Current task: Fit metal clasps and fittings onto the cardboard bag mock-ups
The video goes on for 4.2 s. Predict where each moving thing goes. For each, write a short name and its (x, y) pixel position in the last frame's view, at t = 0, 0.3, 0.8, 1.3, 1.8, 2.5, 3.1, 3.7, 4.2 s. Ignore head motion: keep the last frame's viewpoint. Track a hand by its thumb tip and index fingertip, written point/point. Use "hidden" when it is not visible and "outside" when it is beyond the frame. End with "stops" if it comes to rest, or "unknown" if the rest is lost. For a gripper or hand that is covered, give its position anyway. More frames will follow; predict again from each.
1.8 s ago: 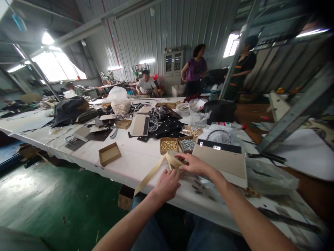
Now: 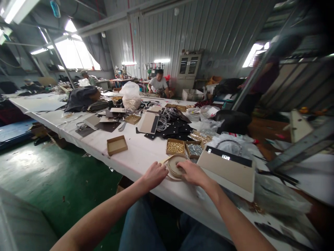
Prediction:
beige and black cardboard bag mock-up with handle: (228, 170) (228, 170) (228, 170) (228, 170) (228, 170) (228, 170) (224, 169) (222, 206) (169, 216)
left hand: (163, 173)/(165, 176) (161, 171)/(165, 173) (163, 178)/(165, 172) (161, 165)/(161, 156) (161, 157)/(164, 157) (156, 163)/(157, 161) (169, 171)/(170, 173) (162, 149)/(176, 158) (164, 189)/(169, 181)
right hand: (186, 175)/(178, 170) (180, 177)/(175, 172) (184, 168)/(180, 163) (188, 165)/(186, 158) (187, 163)/(183, 160) (198, 159)/(199, 155) (245, 164)/(246, 165) (254, 176)/(247, 171) (188, 186)/(187, 184)

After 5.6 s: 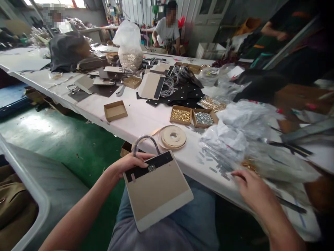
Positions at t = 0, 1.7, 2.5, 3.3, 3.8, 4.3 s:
beige and black cardboard bag mock-up with handle: (158, 187) (166, 165) (166, 146) stops
small silver metal plate: (232, 174) hidden (184, 129) hidden hidden hidden
left hand: (147, 168)/(157, 158) (159, 161)/(167, 156) (165, 128)/(159, 125) (176, 132)/(169, 128) (174, 132)/(169, 130) (176, 135)/(170, 131)
right hand: (237, 175)/(233, 174) (188, 162)/(185, 163) (182, 131)/(181, 129) (181, 131)/(184, 127) (176, 134)/(173, 132) (180, 135)/(176, 133)

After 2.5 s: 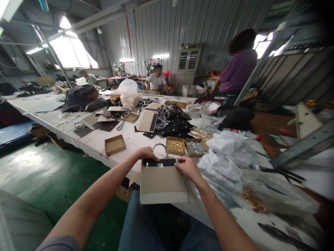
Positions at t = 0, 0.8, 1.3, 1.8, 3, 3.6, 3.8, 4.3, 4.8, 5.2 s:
beige and black cardboard bag mock-up with handle: (163, 180) (163, 180) (161, 179) (162, 181) (164, 184) (165, 187) (166, 188) stops
left hand: (160, 161)/(154, 158) (171, 164)/(164, 160) (169, 165)/(164, 162) (170, 167)/(166, 163) (177, 167)/(167, 166) (176, 170)/(170, 169) (176, 170)/(171, 168) (175, 170)/(171, 167) (177, 172)/(174, 169) (177, 172)/(174, 170)
right hand: (175, 163)/(175, 160) (175, 163)/(177, 158) (171, 167)/(168, 165) (175, 167)/(171, 166) (178, 173)/(180, 162) (187, 167)/(183, 160) (184, 170)/(181, 161) (177, 174)/(176, 173) (181, 177)/(179, 172) (180, 180)/(182, 167)

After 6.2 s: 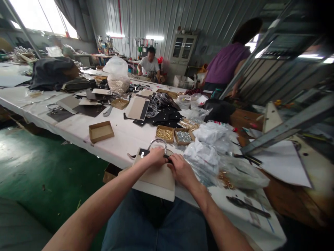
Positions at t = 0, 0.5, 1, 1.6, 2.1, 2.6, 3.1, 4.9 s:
left hand: (167, 160)/(163, 155) (167, 161)/(163, 155) (167, 161)/(162, 156) (169, 161)/(162, 158) (168, 161)/(162, 157) (167, 164)/(162, 158) (167, 163)/(163, 157) (170, 167)/(168, 158)

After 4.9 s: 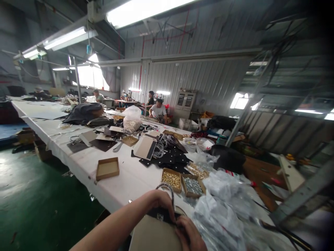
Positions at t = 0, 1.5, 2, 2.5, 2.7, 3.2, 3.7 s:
beige and black cardboard bag mock-up with handle: (156, 236) (157, 248) (156, 250) (157, 250) outside stops
right hand: (180, 229)/(177, 222) (178, 233)/(174, 227) (177, 234)/(174, 230) (178, 233)/(176, 224) (178, 233)/(176, 219) stops

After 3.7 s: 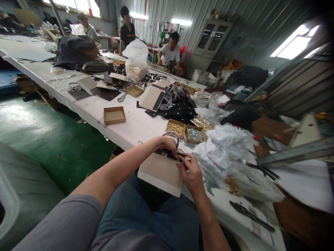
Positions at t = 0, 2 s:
beige and black cardboard bag mock-up with handle: (161, 172) (173, 167)
black pliers: (252, 216) (280, 193)
left hand: (177, 161)/(175, 154) (186, 158)/(182, 152)
right hand: (179, 163)/(178, 155) (305, 203)/(284, 188)

